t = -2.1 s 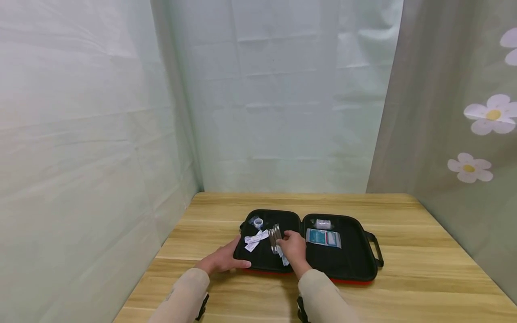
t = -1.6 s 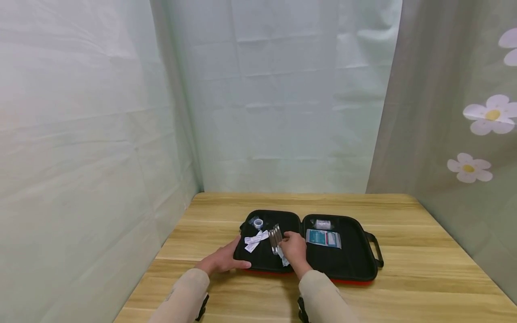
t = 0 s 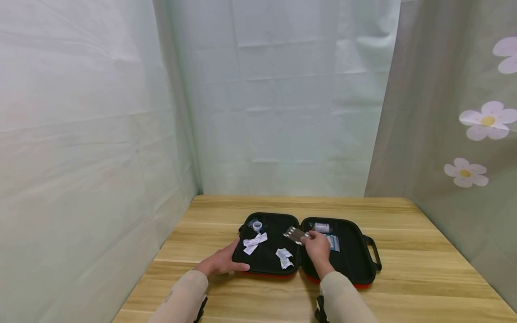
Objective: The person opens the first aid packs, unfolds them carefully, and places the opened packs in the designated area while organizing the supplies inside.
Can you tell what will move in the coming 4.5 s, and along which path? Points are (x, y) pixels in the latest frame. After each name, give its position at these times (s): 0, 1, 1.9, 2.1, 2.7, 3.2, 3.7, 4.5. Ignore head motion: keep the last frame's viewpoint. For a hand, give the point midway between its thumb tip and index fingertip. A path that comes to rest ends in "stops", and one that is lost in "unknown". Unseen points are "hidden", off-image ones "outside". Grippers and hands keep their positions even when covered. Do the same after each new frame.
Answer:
clear pack of brown cotton swabs: (297, 236) (305, 230) (337, 232) (342, 234) (361, 243) (362, 253) (361, 256) (353, 258)
right hand: (297, 237) (309, 229) (345, 232) (350, 232) (369, 244) (372, 251) (371, 253) (360, 254)

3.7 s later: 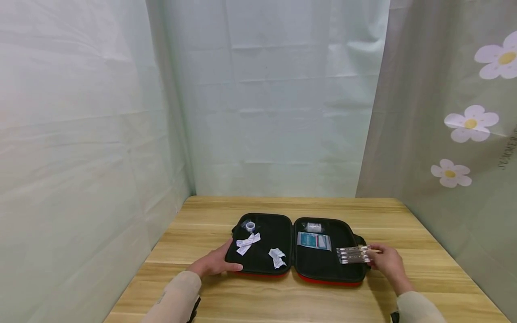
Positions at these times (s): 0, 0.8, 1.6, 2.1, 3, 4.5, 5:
clear pack of brown cotton swabs: (352, 255) (345, 256) (328, 258) (327, 258) (315, 257) stops
right hand: (362, 252) (351, 253) (334, 254) (336, 253) (328, 247) (309, 234) (279, 232)

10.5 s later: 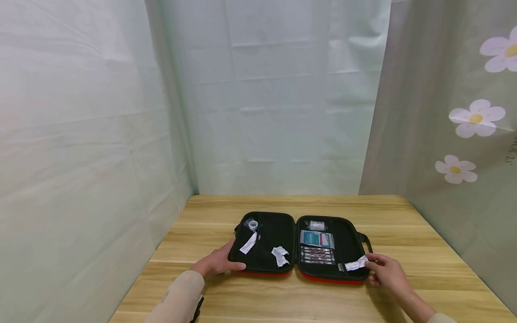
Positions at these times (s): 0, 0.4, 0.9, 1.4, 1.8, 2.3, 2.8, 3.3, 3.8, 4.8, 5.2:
white wrapped adhesive bandage: (353, 265) (347, 266) (338, 270) (333, 271) (326, 271) stops
right hand: (359, 261) (352, 261) (344, 266) (340, 266) (336, 261) (341, 258) (345, 239) (347, 233) (344, 251) (346, 259) (346, 259)

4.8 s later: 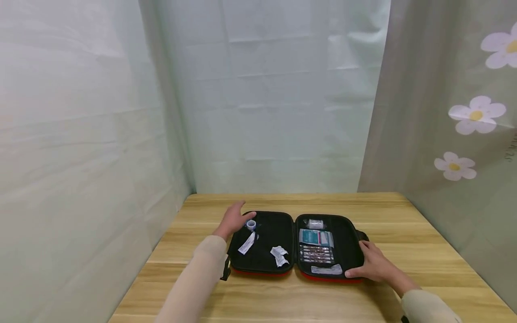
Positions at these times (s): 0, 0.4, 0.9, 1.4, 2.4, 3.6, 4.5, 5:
small tape roll in clear wrapper: (251, 224) (251, 224) (252, 224) (251, 224) (253, 222) (259, 222) (266, 223) (266, 223)
left hand: (240, 208) (239, 213) (237, 217) (240, 218) (245, 219) (246, 220) (247, 217) (244, 222)

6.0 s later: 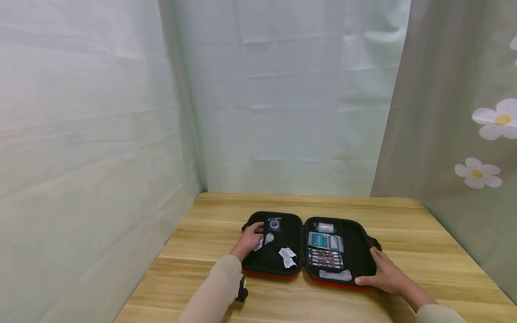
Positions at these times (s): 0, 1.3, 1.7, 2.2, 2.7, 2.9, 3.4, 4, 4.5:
white wrapped adhesive bandage: (263, 241) (266, 239) (266, 238) (272, 236) (280, 235) stops
left hand: (253, 230) (246, 238) (245, 239) (249, 233) (255, 230) (256, 230) (254, 226) (271, 233) (276, 243)

